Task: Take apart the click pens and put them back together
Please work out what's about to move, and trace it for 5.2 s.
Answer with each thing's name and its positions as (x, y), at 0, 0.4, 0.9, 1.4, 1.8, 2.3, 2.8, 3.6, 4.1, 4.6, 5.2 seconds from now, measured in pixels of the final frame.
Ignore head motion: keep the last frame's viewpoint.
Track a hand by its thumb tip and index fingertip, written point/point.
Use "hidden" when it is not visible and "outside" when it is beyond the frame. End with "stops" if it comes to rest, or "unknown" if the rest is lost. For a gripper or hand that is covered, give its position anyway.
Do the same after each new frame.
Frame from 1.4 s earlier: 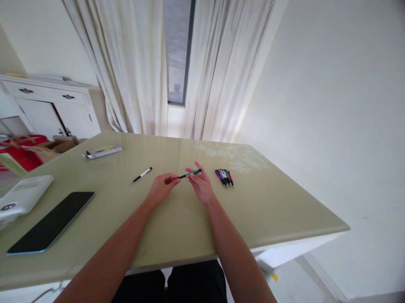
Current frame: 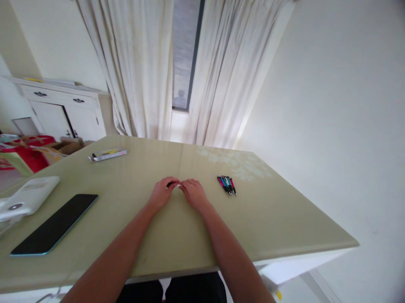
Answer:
white click pen barrel: (180, 185) (187, 186) (186, 186) (187, 186) (187, 186) (187, 187) (187, 187) (194, 182) (204, 183) (203, 188) (203, 188)
black pen grip section: (172, 185) (180, 186) (177, 186) (178, 186) (178, 186) (178, 187) (179, 188) (168, 181) (176, 184) (174, 185) (172, 186)
thin pen ink refill: hidden hidden hidden hidden hidden hidden hidden (174, 179) (182, 184) (192, 181) (185, 182)
left hand: (177, 183)/(180, 183) (177, 181)/(176, 192) (181, 185)/(178, 188) (181, 186)/(180, 188) (181, 186)/(180, 188) (181, 186)/(180, 190) (180, 185)/(179, 193) (167, 182)/(172, 180) (172, 186)/(181, 184) (169, 182)/(175, 181) (181, 187)/(181, 187)
right hand: (179, 186)/(179, 186) (186, 186)/(184, 186) (185, 186)/(184, 187) (185, 187)/(184, 187) (185, 187)/(184, 187) (185, 187)/(184, 187) (185, 187)/(184, 187) (193, 182)/(191, 182) (199, 180)/(198, 180) (198, 181)/(197, 184) (182, 187)/(182, 188)

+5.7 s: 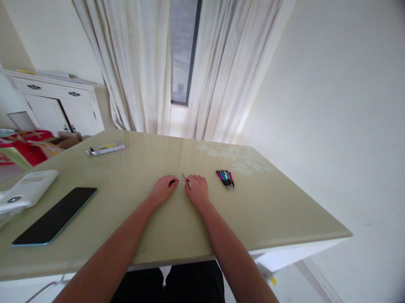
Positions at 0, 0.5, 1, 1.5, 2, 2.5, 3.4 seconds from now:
black pen grip section: (172, 181) (174, 184) (174, 181) (171, 177) (171, 178) (181, 174) (189, 180)
thin pen ink refill: (185, 178) (178, 182) stops
left hand: (178, 182)/(180, 183) (176, 183)/(180, 183) (176, 181)/(180, 182) (175, 176)/(176, 175) (176, 176)/(178, 175) (177, 173)/(175, 168) (169, 175)/(170, 176)
right hand: (186, 182)/(186, 182) (181, 186)/(180, 187) (187, 184)/(188, 185) (185, 184)/(187, 183) (183, 185)/(182, 186) (184, 181)/(185, 183) (191, 185)/(194, 186)

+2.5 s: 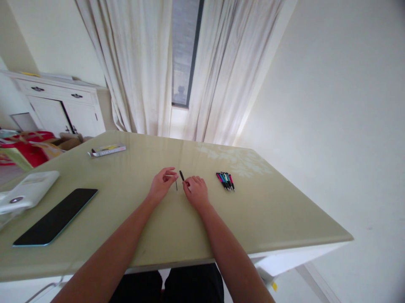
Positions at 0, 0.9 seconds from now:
black pen grip section: (182, 176) (189, 182)
left hand: (177, 175)/(175, 170) (169, 176)/(170, 177)
right hand: (184, 182)/(186, 184) (191, 186)/(194, 188)

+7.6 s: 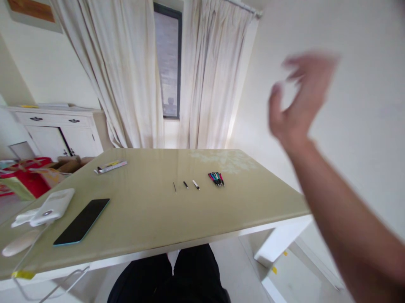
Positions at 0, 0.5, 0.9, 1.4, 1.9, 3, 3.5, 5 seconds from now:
thin pen ink refill: (175, 187) (175, 187) (175, 187) (171, 191) (171, 184) (172, 181) stops

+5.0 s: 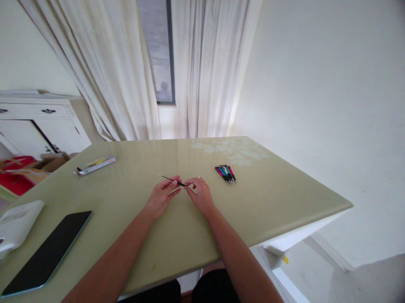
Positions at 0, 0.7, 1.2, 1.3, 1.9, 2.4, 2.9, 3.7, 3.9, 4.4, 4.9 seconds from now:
white click pen barrel: hidden (192, 179) (190, 180) (189, 181) (185, 185) (186, 185) (187, 185) stops
black pen grip section: (182, 184) (171, 186) (169, 187) (169, 187) (172, 183) (175, 180) (176, 182) (178, 183) stops
thin pen ink refill: (170, 178) (178, 181) (178, 182) (179, 183) hidden hidden hidden hidden hidden hidden hidden
right hand: (185, 186)/(185, 185) (193, 180)/(193, 180) (191, 181)/(190, 182) (190, 183)/(189, 183) (185, 187)/(186, 186) (184, 186)/(186, 187) (189, 182)/(187, 186) (190, 180)/(190, 188) stops

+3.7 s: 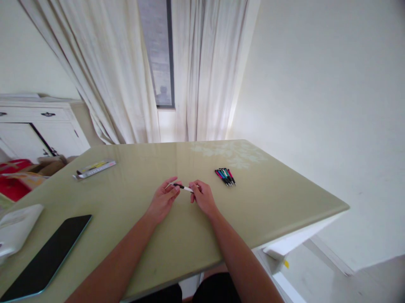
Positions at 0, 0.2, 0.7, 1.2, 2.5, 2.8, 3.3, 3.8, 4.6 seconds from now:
white click pen barrel: (189, 189) (189, 190) (189, 189) (189, 188) (189, 191) (191, 189) (189, 191) (188, 190) (193, 179)
right hand: (190, 184)/(190, 191) (190, 183)/(189, 191) (191, 182)/(189, 190) (190, 182)/(189, 190) (189, 183)/(189, 195) (192, 180)/(191, 194) (189, 182)/(189, 196) (189, 182)/(191, 195) (201, 176)/(200, 172)

